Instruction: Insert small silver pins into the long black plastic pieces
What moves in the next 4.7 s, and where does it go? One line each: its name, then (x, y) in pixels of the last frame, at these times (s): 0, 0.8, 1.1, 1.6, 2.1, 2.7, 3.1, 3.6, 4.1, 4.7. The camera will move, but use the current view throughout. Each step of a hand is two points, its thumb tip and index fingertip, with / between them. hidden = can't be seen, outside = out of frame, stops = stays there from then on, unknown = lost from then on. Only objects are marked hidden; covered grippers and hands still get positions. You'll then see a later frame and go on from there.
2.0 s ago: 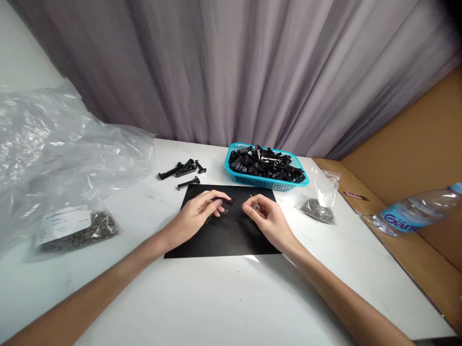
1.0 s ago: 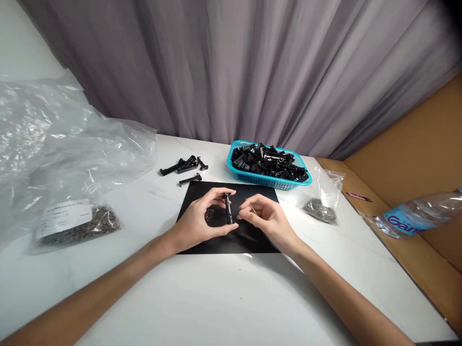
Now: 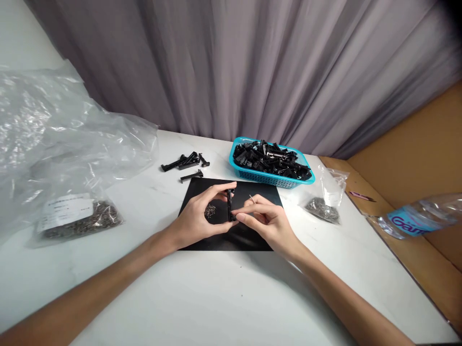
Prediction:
long black plastic piece: (230, 205) (229, 201) (231, 203) (231, 205) (232, 207) (232, 208) (233, 209) (233, 217) stops
left hand: (234, 222)/(238, 186) (231, 218)/(233, 185) (233, 220)/(235, 186) (237, 222)/(239, 188) (237, 224)/(240, 189) (238, 225)/(240, 190) (236, 225)/(240, 191) (233, 227)/(243, 200) stops
right hand: (239, 215)/(232, 213) (241, 220)/(229, 215) (240, 220)/(233, 219) (245, 217)/(237, 221) (245, 219)/(239, 222) (248, 216)/(241, 219) (244, 221)/(238, 225) (241, 229)/(237, 234) (241, 230)/(237, 236) (236, 231)/(239, 233)

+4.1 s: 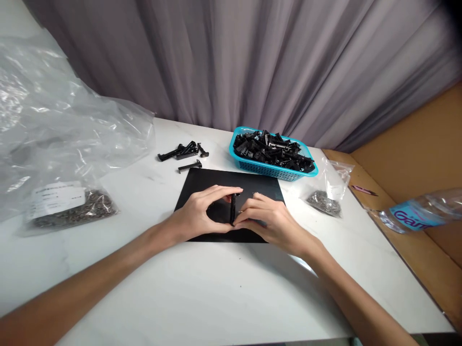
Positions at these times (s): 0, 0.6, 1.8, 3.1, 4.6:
long black plastic piece: (232, 209) (232, 207) (229, 196) (234, 202) (231, 204)
left hand: (232, 221)/(242, 191) (229, 217)/(240, 190) (236, 217)/(233, 181) (239, 225)/(242, 184) (231, 222)/(242, 182)
right hand: (239, 222)/(235, 228) (234, 223)/(237, 225) (259, 194)/(260, 201) (245, 218)/(241, 222) (242, 218)/(236, 225)

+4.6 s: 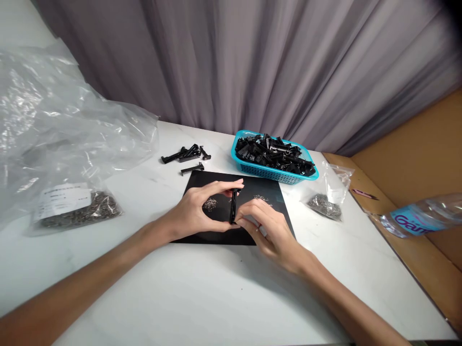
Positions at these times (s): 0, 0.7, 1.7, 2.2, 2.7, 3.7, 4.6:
long black plastic piece: (233, 207) (233, 209) (232, 205) (230, 201) (231, 201) (233, 206) (223, 187)
left hand: (233, 224)/(245, 184) (233, 226)/(244, 189) (236, 224)/(240, 189) (235, 219)/(236, 182) (236, 219)/(237, 182) (234, 223)/(241, 186) (232, 204)/(227, 172)
right hand: (244, 220)/(238, 227) (246, 222)/(236, 230) (248, 208)/(241, 212) (256, 204)/(252, 217) (255, 211)/(245, 217) (242, 227)/(242, 222) (236, 212)/(233, 200)

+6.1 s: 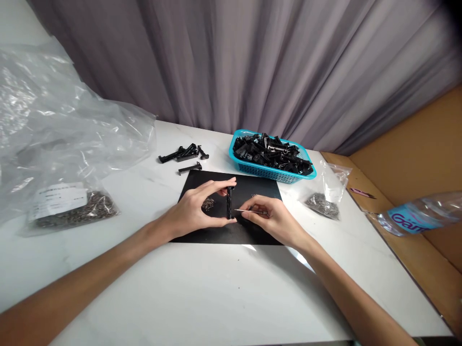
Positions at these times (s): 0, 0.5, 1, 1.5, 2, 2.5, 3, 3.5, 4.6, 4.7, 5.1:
long black plastic piece: (229, 203) (229, 204) (230, 205) (231, 207) (232, 215) (230, 214) (230, 209) (228, 202) (225, 197) (222, 190) (218, 183)
thin metal tool with white tip: (243, 211) (246, 209) (245, 209) (243, 216) (241, 223) (246, 223) (256, 214) (238, 215) hidden hidden hidden
left hand: (233, 221)/(237, 182) (233, 221)/(238, 184) (231, 221)/(240, 185) (226, 217)/(241, 187) (227, 222)/(246, 195) (226, 223)/(241, 199) (232, 226)/(238, 190) (230, 219)/(235, 185) (232, 214)/(231, 183) (230, 206)/(226, 177) (229, 196)/(219, 172)
right hand: (242, 212)/(241, 214) (242, 212)/(237, 213) (240, 212)/(240, 218) (234, 221)/(232, 225) (234, 229)/(234, 231) (229, 227)/(233, 231) (258, 197)/(244, 204) (246, 211)/(244, 215) (282, 178)/(273, 195) (273, 187)/(265, 193) (275, 210)/(263, 210)

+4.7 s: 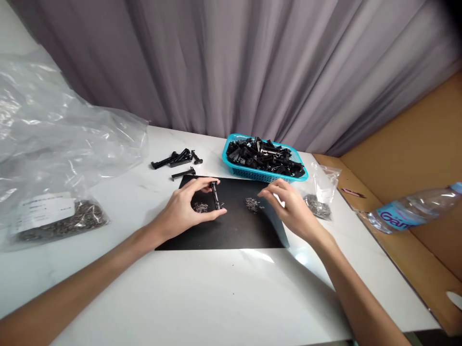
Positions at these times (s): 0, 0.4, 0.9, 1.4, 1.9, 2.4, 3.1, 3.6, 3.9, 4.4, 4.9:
thin metal tool with white tip: hidden hidden hidden hidden hidden (271, 197) (275, 199) (278, 200) (278, 201) stops
left hand: (225, 212)/(220, 183) (223, 202)/(213, 178) (225, 206)/(217, 181) (227, 208)/(218, 182) (227, 209)/(218, 182) (227, 210)/(219, 182) stops
right hand: (266, 192)/(259, 198) (270, 214)/(258, 214) (267, 208)/(260, 209) (271, 205)/(258, 197) (268, 208)/(258, 201) (268, 197)/(264, 199) (265, 198)/(259, 197) (265, 198)/(265, 201) (265, 206)/(260, 207) (271, 211)/(259, 206) (269, 204)/(269, 207)

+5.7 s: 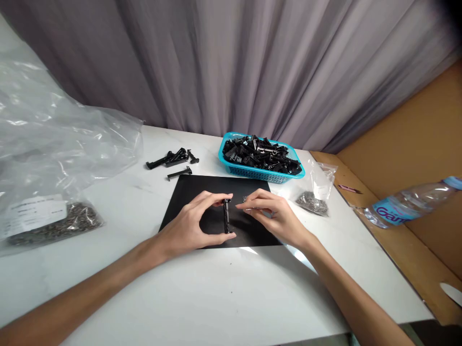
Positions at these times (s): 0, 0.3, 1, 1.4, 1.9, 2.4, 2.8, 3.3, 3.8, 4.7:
long black plastic piece: (227, 216) (228, 220) (230, 222) stops
thin metal tool with white tip: (258, 203) (248, 205) (241, 207) hidden hidden hidden hidden hidden hidden hidden
left hand: (232, 234)/(233, 197) (234, 239)/(235, 199) (234, 240)/(235, 204) (236, 242)/(235, 201) (235, 242)/(237, 199) (236, 242)/(237, 201) (236, 246)/(236, 203) (236, 246)/(236, 209) stops
right hand: (248, 209)/(236, 210) (243, 206)/(240, 208) (235, 208)/(234, 209) (238, 208)/(233, 209) (243, 211)/(229, 209) (245, 209)/(231, 209) (238, 210)/(236, 202) stops

